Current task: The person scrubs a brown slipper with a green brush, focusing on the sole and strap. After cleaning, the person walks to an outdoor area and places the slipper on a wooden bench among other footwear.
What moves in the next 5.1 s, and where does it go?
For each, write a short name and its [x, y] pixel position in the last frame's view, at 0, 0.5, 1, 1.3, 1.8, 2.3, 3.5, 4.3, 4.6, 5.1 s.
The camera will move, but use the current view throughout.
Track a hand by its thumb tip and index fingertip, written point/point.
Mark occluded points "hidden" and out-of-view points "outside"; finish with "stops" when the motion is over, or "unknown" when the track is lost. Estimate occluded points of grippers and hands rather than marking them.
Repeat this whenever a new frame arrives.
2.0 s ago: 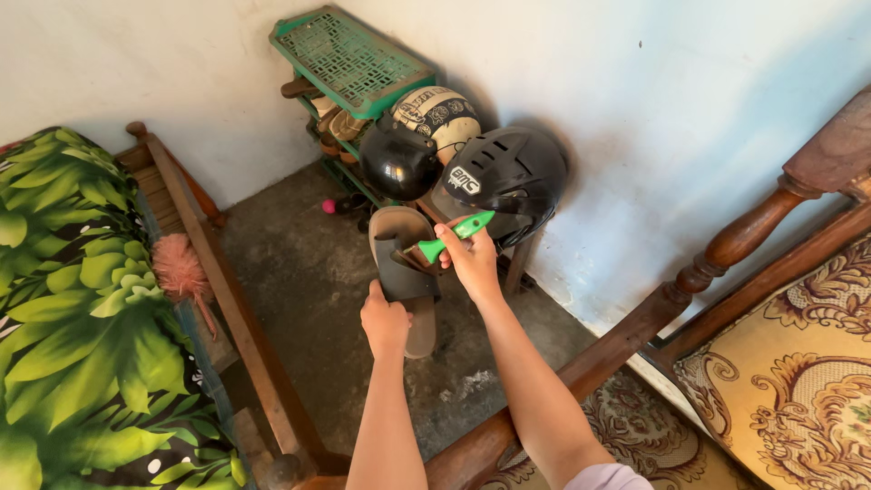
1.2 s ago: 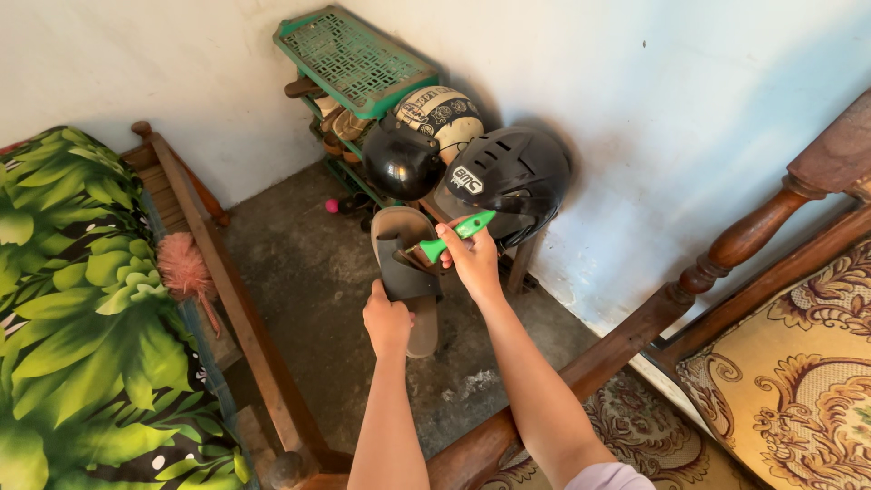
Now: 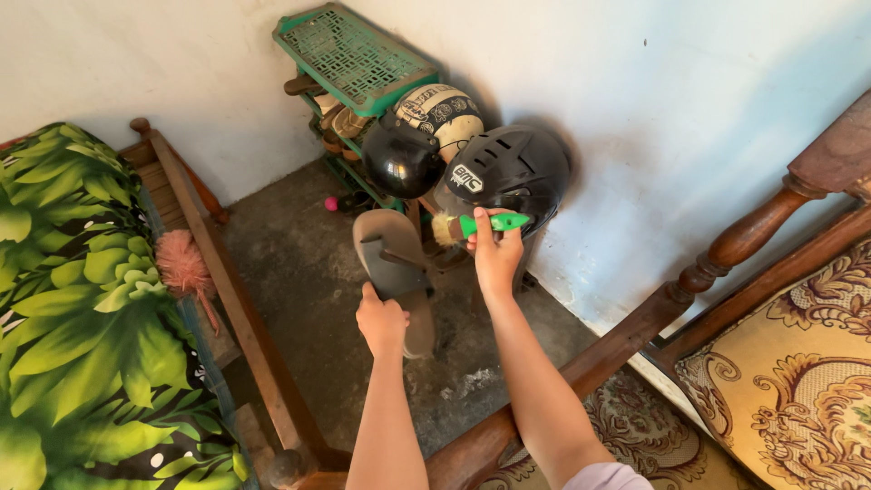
green-handled brush: [479, 225] [474, 229] [473, 233] [449, 259] [438, 275] [432, 268] [430, 270] stops
right hand: [480, 211]/[483, 216] [475, 213]/[480, 217] [455, 219]/[459, 226] [427, 252]/[435, 244] [412, 267]/[423, 275] [404, 289]/[420, 273] [404, 291]/[440, 281] [409, 305]/[418, 274] [418, 292]/[419, 262] [418, 291]/[419, 261]

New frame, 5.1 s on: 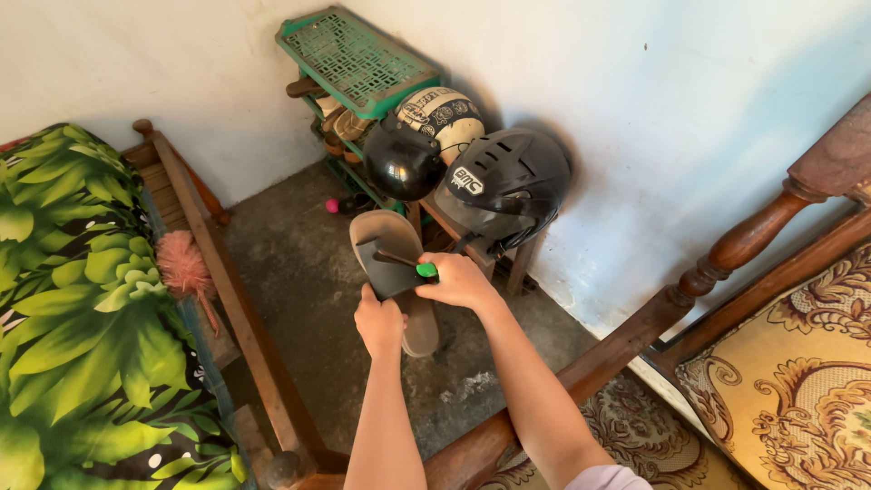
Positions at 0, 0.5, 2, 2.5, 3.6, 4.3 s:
brown slipper with black strap: [396, 280] [396, 282] [412, 290] stops
left hand: [383, 306]/[381, 286] [383, 305]/[386, 293] [409, 300]/[387, 308] [414, 304]/[383, 302] [406, 304]/[383, 306] [401, 300]/[386, 306]

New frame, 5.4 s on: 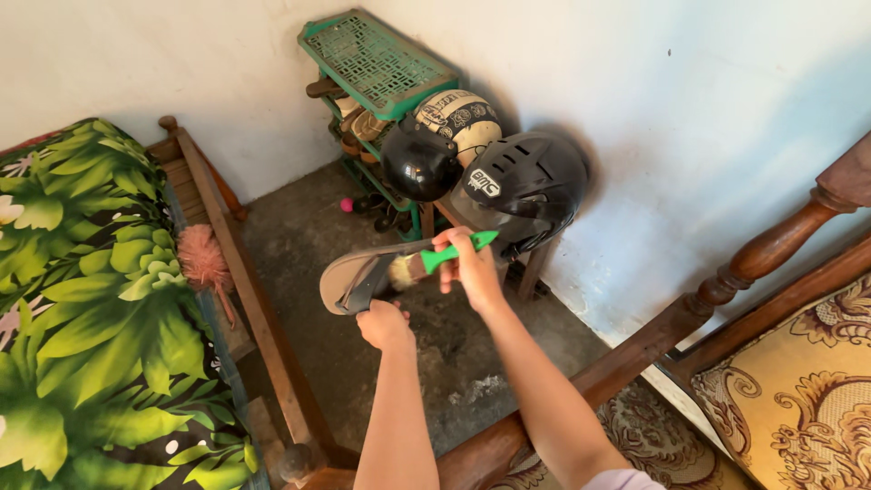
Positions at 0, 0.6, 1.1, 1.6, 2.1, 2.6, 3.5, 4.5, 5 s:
brown slipper with black strap: [386, 271] [388, 261] [390, 265] [396, 269] [391, 276] [378, 282] [381, 283] [383, 284] [371, 286]
green-handled brush: [441, 256] [404, 267] [408, 269] [426, 264] [471, 250] [466, 251] [421, 270] [423, 269] [467, 252]
left hand: [369, 302]/[384, 299] [377, 285]/[378, 280] [376, 289]/[377, 288] [384, 298]/[382, 293] [384, 300]/[368, 297] [365, 303]/[359, 306] [372, 302]/[364, 302] [370, 305]/[367, 303] [360, 307]/[363, 306]
right hand: [456, 233]/[440, 244] [407, 264]/[406, 256] [408, 262]/[410, 260] [427, 249]/[426, 254] [477, 230]/[484, 233] [475, 227]/[469, 235] [418, 257]/[421, 261] [416, 255]/[427, 255] [480, 227]/[474, 239]

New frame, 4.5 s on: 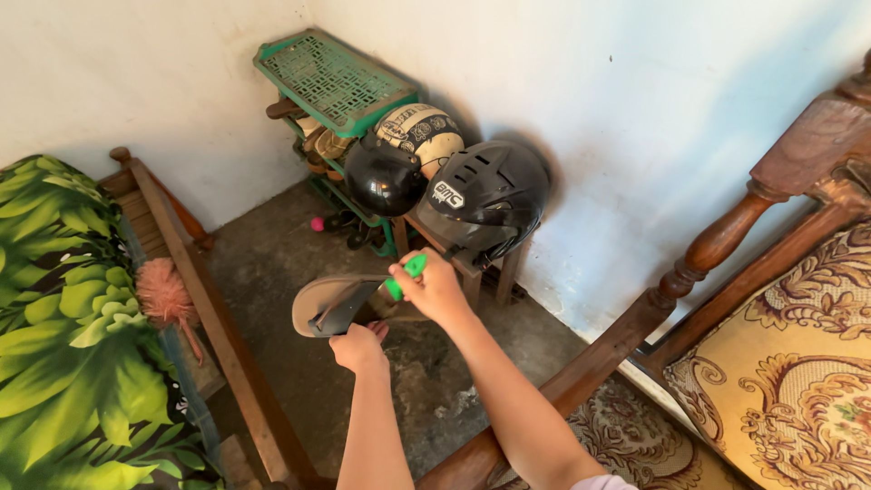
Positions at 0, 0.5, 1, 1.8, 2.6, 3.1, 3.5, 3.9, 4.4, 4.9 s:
brown slipper with black strap: [363, 301] [352, 304] [349, 309] [352, 312] [346, 314] [359, 310] [389, 329] [359, 309] [380, 276] [393, 273]
green-handled brush: [399, 283] [441, 263] [398, 287] [391, 301] [379, 303] [387, 310] [410, 323] [392, 311] [410, 270] [428, 271]
left hand: [351, 324]/[349, 321] [341, 326]/[346, 325] [346, 331]/[343, 332] [356, 332]/[346, 335] [346, 330]/[341, 335] [359, 323]/[360, 328] [398, 344]/[388, 360] [357, 328]/[347, 339] [375, 292]/[373, 295] [380, 286]/[375, 294]
right hand: [391, 270]/[402, 269] [451, 237]/[447, 250] [400, 269]/[401, 276] [383, 284]/[393, 288] [371, 288]/[382, 292] [381, 310]/[384, 313] [402, 322]/[404, 326] [389, 314]/[391, 316] [406, 273]/[410, 265] [430, 271]/[431, 268]

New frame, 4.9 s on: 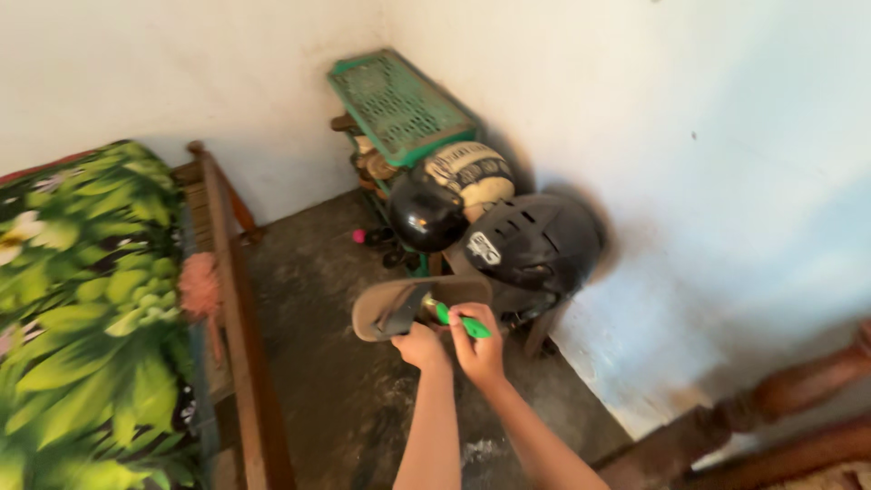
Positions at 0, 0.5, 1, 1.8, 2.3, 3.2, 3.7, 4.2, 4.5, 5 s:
brown slipper with black strap: [419, 302] [436, 292] [468, 276] [439, 275] [479, 273] [406, 272] [435, 276] [434, 278] [428, 281] [419, 283]
green-handled brush: [453, 317] [480, 309] [478, 301] [507, 302] [480, 294] [529, 289] [477, 301] [470, 303] [469, 307] [480, 305]
left hand: [403, 315]/[398, 320] [423, 310]/[418, 310] [446, 292]/[439, 293] [430, 301]/[423, 298] [456, 297]/[448, 289] [401, 298]/[387, 293] [424, 296]/[414, 296] [419, 297]/[410, 297] [419, 304]/[409, 302] [413, 305]/[401, 305]
right hand: [455, 317]/[457, 314] [478, 307]/[480, 302] [479, 307]/[486, 297] [513, 296]/[517, 296] [482, 304]/[484, 293] [542, 290]/[542, 288] [484, 305]/[486, 300] [476, 309]/[479, 304] [475, 312]/[478, 306] [489, 303]/[490, 302]

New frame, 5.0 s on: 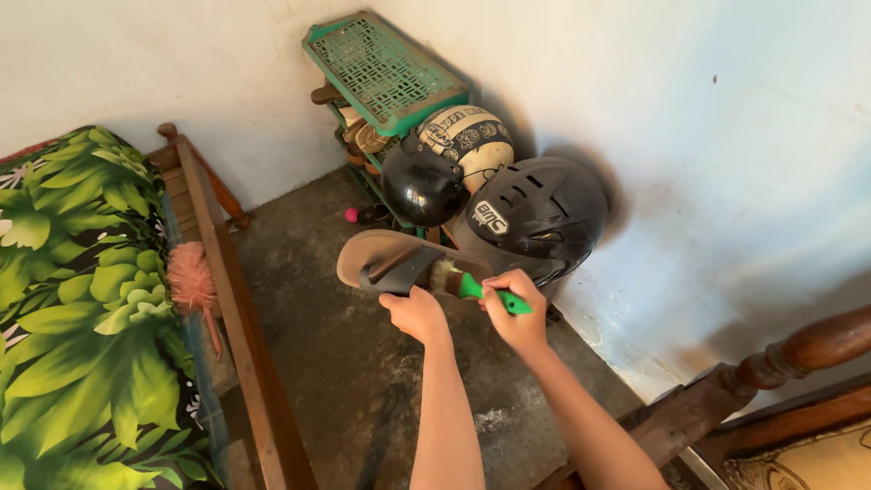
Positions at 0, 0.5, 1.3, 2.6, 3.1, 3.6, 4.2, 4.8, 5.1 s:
brown slipper with black strap: [415, 268] [412, 272] [420, 267] [430, 253] [433, 256] [431, 259] stops
green-handled brush: [478, 290] [516, 283] [462, 285] [489, 277] [491, 280] [486, 283] stops
left hand: [409, 292]/[397, 291] [407, 297]/[391, 296] [411, 289]/[399, 287] [419, 278]/[410, 269] [421, 279]/[414, 271] [421, 278]/[415, 274] [422, 281]/[414, 277] stops
right hand: [487, 288]/[488, 287] [522, 276]/[524, 279] [467, 290]/[469, 283] [503, 276]/[499, 273] [506, 280]/[502, 276] [500, 282]/[495, 279] [495, 284]/[493, 279] stops

